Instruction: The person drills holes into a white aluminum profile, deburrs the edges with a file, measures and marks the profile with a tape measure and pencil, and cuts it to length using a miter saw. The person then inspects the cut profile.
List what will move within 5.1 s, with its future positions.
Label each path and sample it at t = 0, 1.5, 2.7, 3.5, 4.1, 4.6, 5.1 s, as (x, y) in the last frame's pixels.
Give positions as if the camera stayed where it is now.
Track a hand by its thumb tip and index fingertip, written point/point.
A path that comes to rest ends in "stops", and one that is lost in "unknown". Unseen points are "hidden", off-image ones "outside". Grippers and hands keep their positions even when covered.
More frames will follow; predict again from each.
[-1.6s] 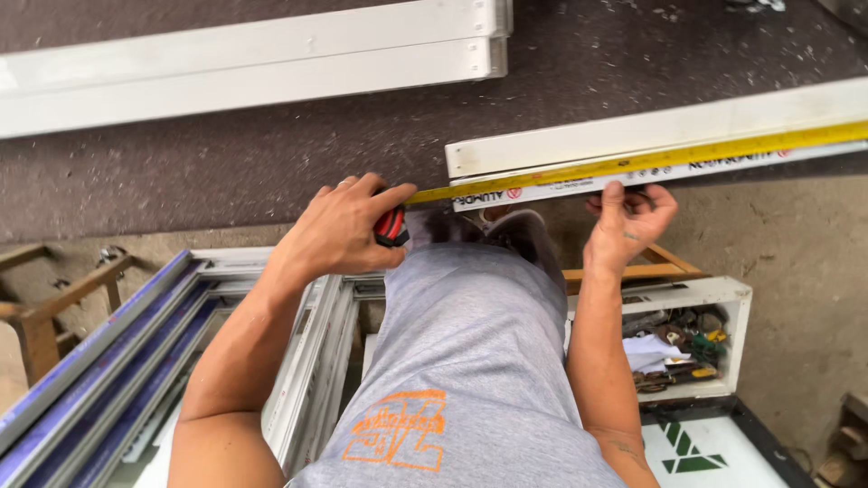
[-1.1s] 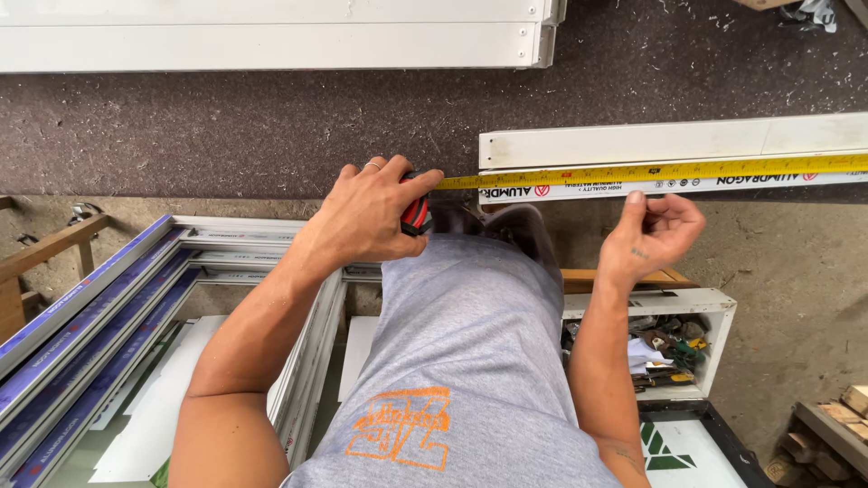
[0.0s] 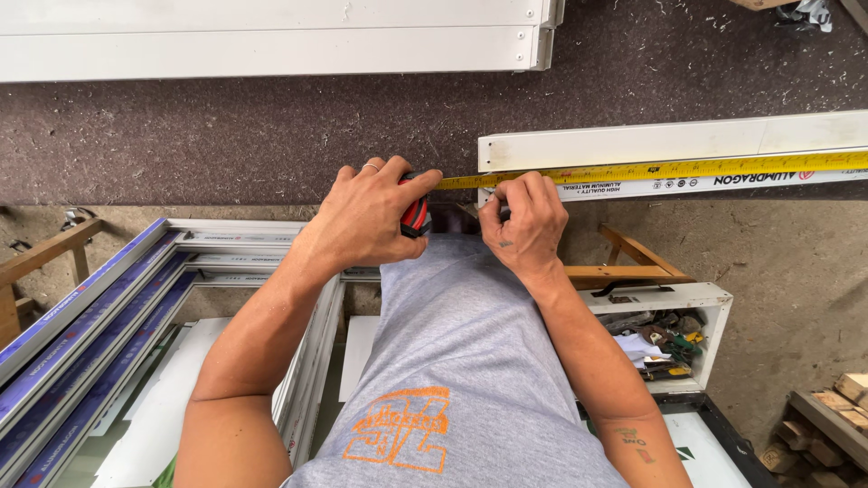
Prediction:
red tape measure with yellow blade: (415, 214) (420, 179) (414, 180) (420, 222) (399, 187) (364, 141) (633, 224)
white aluminum profile with printed film: (678, 182) (678, 182) (678, 182) (678, 182) (678, 182) (693, 185) (844, 208)
left hand: (418, 241)/(433, 174) (416, 212)/(431, 137) (416, 216)/(434, 139) (423, 246)/(438, 185) (402, 208)/(391, 106) (378, 164)/(349, 62) (698, 178)/(684, 152)
right hand: (497, 194)/(502, 200) (518, 177)/(526, 166) (517, 180)/(530, 167) (861, 204)/(811, 176) (573, 157)/(528, 148) (644, 204)/(684, 173) (862, 288)/outside

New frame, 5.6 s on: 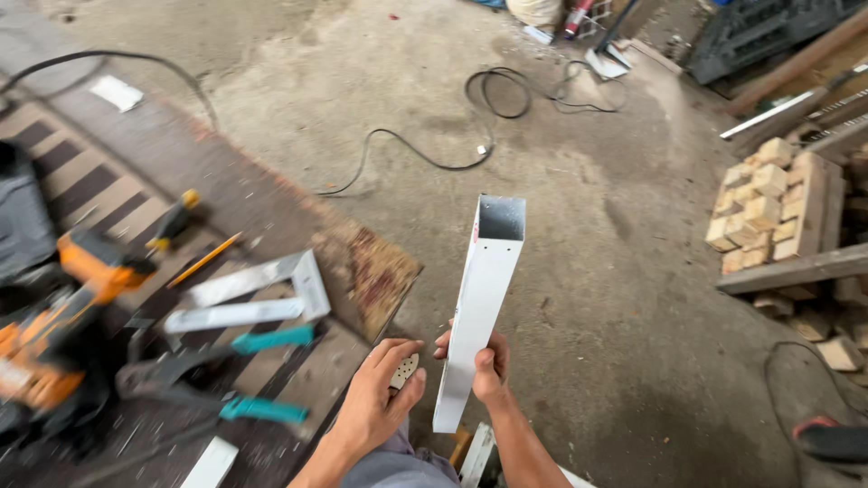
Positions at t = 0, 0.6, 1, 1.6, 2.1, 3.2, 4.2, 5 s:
white aluminum profile with printed film: (477, 312) (591, 140) (594, 17) outside outside outside outside outside
left hand: (420, 376)/(419, 349) (563, 157)/(558, 145) (595, 62)/(589, 61) outside outside outside outside outside
right hand: (488, 359)/(455, 323) (603, 159)/(572, 154) (622, 24)/(590, 27) outside outside outside outside outside

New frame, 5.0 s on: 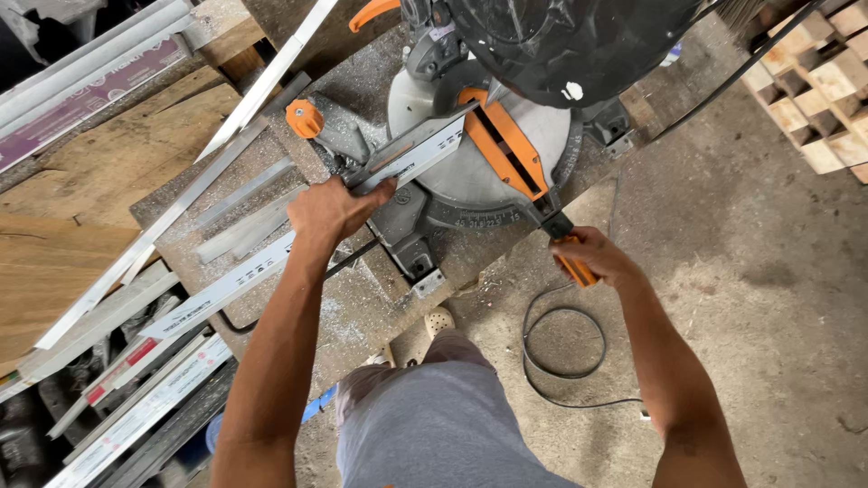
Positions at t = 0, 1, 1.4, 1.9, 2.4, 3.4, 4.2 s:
white aluminum profile with printed film: (312, 228) (320, 221) (317, 222) (324, 215) (325, 212) (329, 220) (333, 225)
orange and black miter saw: (488, 122) (493, 127) (489, 130) (479, 133) (477, 135) (494, 124) hidden
left hand: (394, 189)/(346, 217) (377, 196)/(335, 226) (382, 197)/(346, 221) (385, 188)/(345, 215) (385, 193)/(336, 222) (392, 192)/(351, 215) (394, 190)/(365, 214)
right hand: (551, 249)/(550, 250) (564, 266)/(593, 250) (558, 229)/(550, 240) (463, 246)/(474, 252) (452, 290)/(494, 269) (790, 249)/(825, 207) unknown

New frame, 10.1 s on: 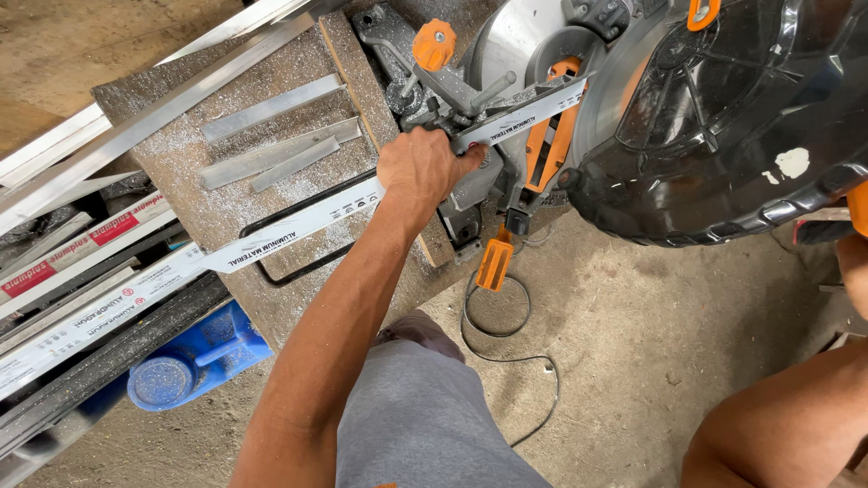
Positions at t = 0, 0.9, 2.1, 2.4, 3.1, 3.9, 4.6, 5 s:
white aluminum profile with printed film: (399, 179) (397, 175) (398, 172) (404, 170) (326, 345) outside outside outside
left hand: (492, 152)/(440, 172) (491, 152)/(437, 171) (492, 149)/(441, 163) (489, 149)/(439, 159) (324, 345)/(331, 344) outside outside outside
right hand: (831, 207)/(828, 192) (808, 249)/(809, 234) (729, 271)/(756, 254) (710, 269)/(727, 262) (723, 225)/(776, 219) outside outside outside

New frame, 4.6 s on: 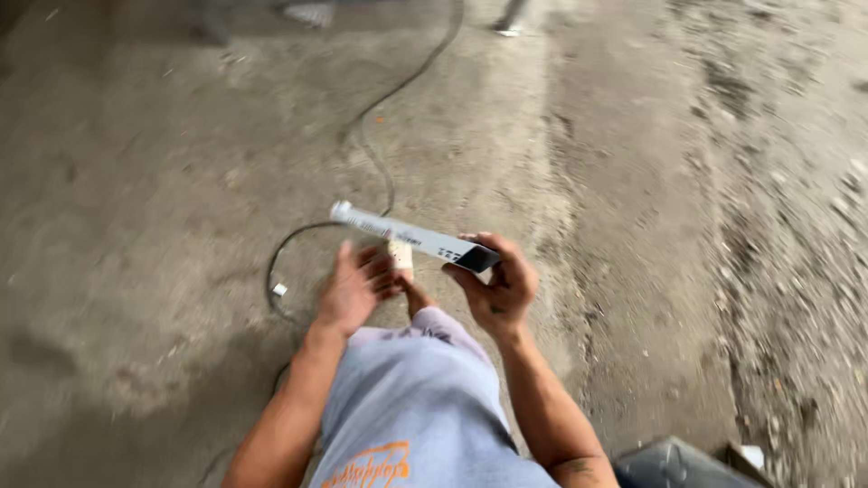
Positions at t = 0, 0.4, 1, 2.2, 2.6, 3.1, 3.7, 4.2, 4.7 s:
white aluminum profile with printed film: (414, 237) (283, 58) outside outside outside outside outside outside outside
left hand: (342, 243)/(377, 249) (291, 82)/(306, 81) outside outside outside outside outside outside outside
right hand: (448, 271)/(479, 242) (323, 104)/(338, 70) outside outside outside outside outside outside outside

